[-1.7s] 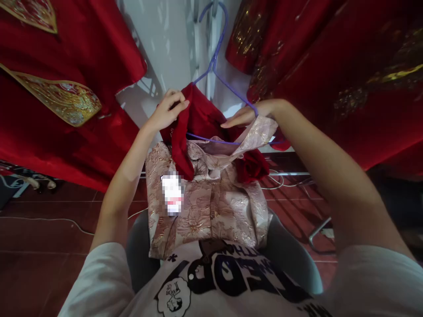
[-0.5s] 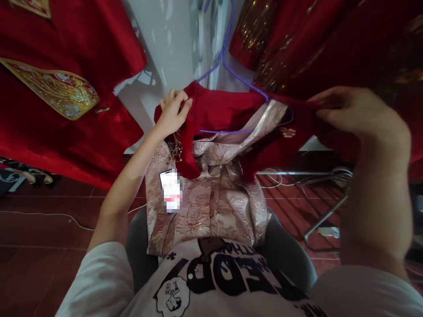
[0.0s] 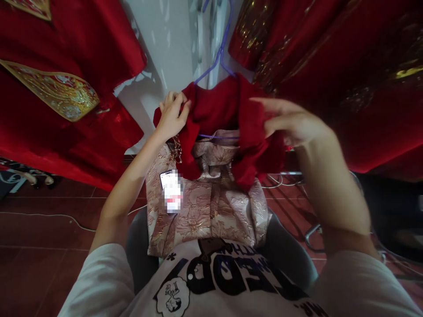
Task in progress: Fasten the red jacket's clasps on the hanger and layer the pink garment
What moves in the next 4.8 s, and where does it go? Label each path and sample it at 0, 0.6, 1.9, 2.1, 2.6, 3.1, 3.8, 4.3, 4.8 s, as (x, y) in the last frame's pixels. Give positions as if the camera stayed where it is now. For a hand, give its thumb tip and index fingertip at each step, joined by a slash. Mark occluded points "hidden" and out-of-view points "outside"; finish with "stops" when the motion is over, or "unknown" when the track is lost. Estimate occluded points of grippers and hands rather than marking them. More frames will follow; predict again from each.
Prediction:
red jacket with jeweled clasps: (218, 116) (216, 117) (217, 121) (218, 121) (217, 122) (218, 121) (216, 125) stops
left hand: (192, 103)/(187, 107) (207, 110)/(203, 115) (213, 133)/(211, 136) (213, 133)/(212, 135) (213, 134)/(212, 136) (214, 130)/(214, 135) (186, 145)/(190, 140) stops

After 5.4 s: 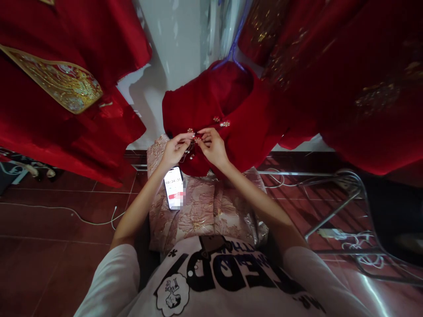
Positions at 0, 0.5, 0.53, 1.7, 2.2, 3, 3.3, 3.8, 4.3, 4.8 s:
left hand: (188, 142)/(193, 136) (189, 141)/(191, 137) (188, 141)/(191, 137) (192, 165)/(197, 163) (193, 162)/(196, 161) (193, 162)/(195, 161) (191, 161)/(194, 156) (199, 161)/(197, 160) (199, 156)/(196, 159) (201, 155)/(196, 152)
right hand: (197, 140)/(199, 133) (195, 140)/(194, 134) (195, 140)/(194, 134) (208, 168)/(209, 165) (205, 159)/(210, 156) (201, 161)/(199, 159) (208, 159)/(208, 153) (225, 140)/(226, 137) stops

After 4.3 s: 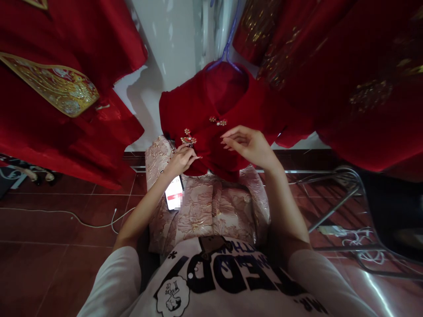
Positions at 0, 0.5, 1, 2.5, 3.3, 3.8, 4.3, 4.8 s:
red jacket with jeweled clasps: (217, 123) (216, 123) (216, 123) (227, 121) (221, 112) (224, 98) (225, 97) (223, 100)
pink brocade dress: (209, 205) (209, 205) (209, 205) (209, 205) (209, 205) (210, 191) stops
left hand: (197, 156)/(194, 159) (198, 155)/(194, 152) (188, 136)/(188, 136) (211, 110)/(214, 111) (201, 126)/(192, 128) (186, 129)/(184, 113) (183, 131)/(185, 119) (175, 109)/(170, 94)
right hand: (222, 140)/(223, 139) (221, 142)/(222, 141) (220, 143)/(222, 142) (229, 140)/(228, 139) (214, 110)/(241, 101) (246, 106)/(264, 98) (243, 104)/(264, 97) (256, 107)/(269, 108)

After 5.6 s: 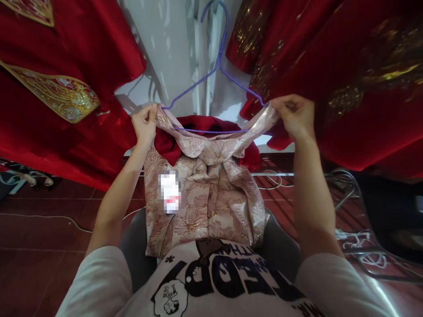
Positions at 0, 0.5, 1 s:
left hand: (155, 106)/(157, 114) (182, 138)/(183, 141) (196, 137)/(196, 141)
right hand: (271, 104)/(272, 104) (267, 130)/(264, 130) (293, 117)/(290, 116)

